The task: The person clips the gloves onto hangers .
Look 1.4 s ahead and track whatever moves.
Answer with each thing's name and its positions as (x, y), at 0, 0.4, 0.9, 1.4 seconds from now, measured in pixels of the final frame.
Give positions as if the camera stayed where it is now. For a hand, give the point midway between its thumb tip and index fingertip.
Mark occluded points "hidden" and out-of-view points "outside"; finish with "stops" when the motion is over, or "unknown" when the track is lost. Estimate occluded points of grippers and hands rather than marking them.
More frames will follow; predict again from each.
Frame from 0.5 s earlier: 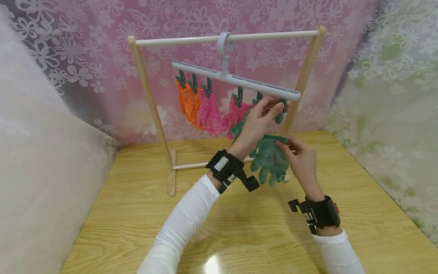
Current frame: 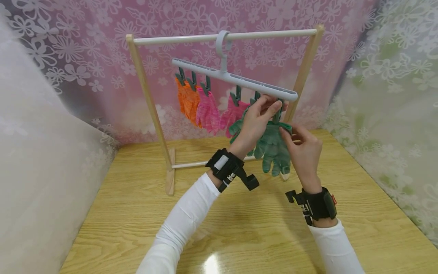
green glove: (275, 148) (276, 147) (278, 142) (278, 136)
right hand: (284, 127) (285, 124) (289, 119) (290, 120)

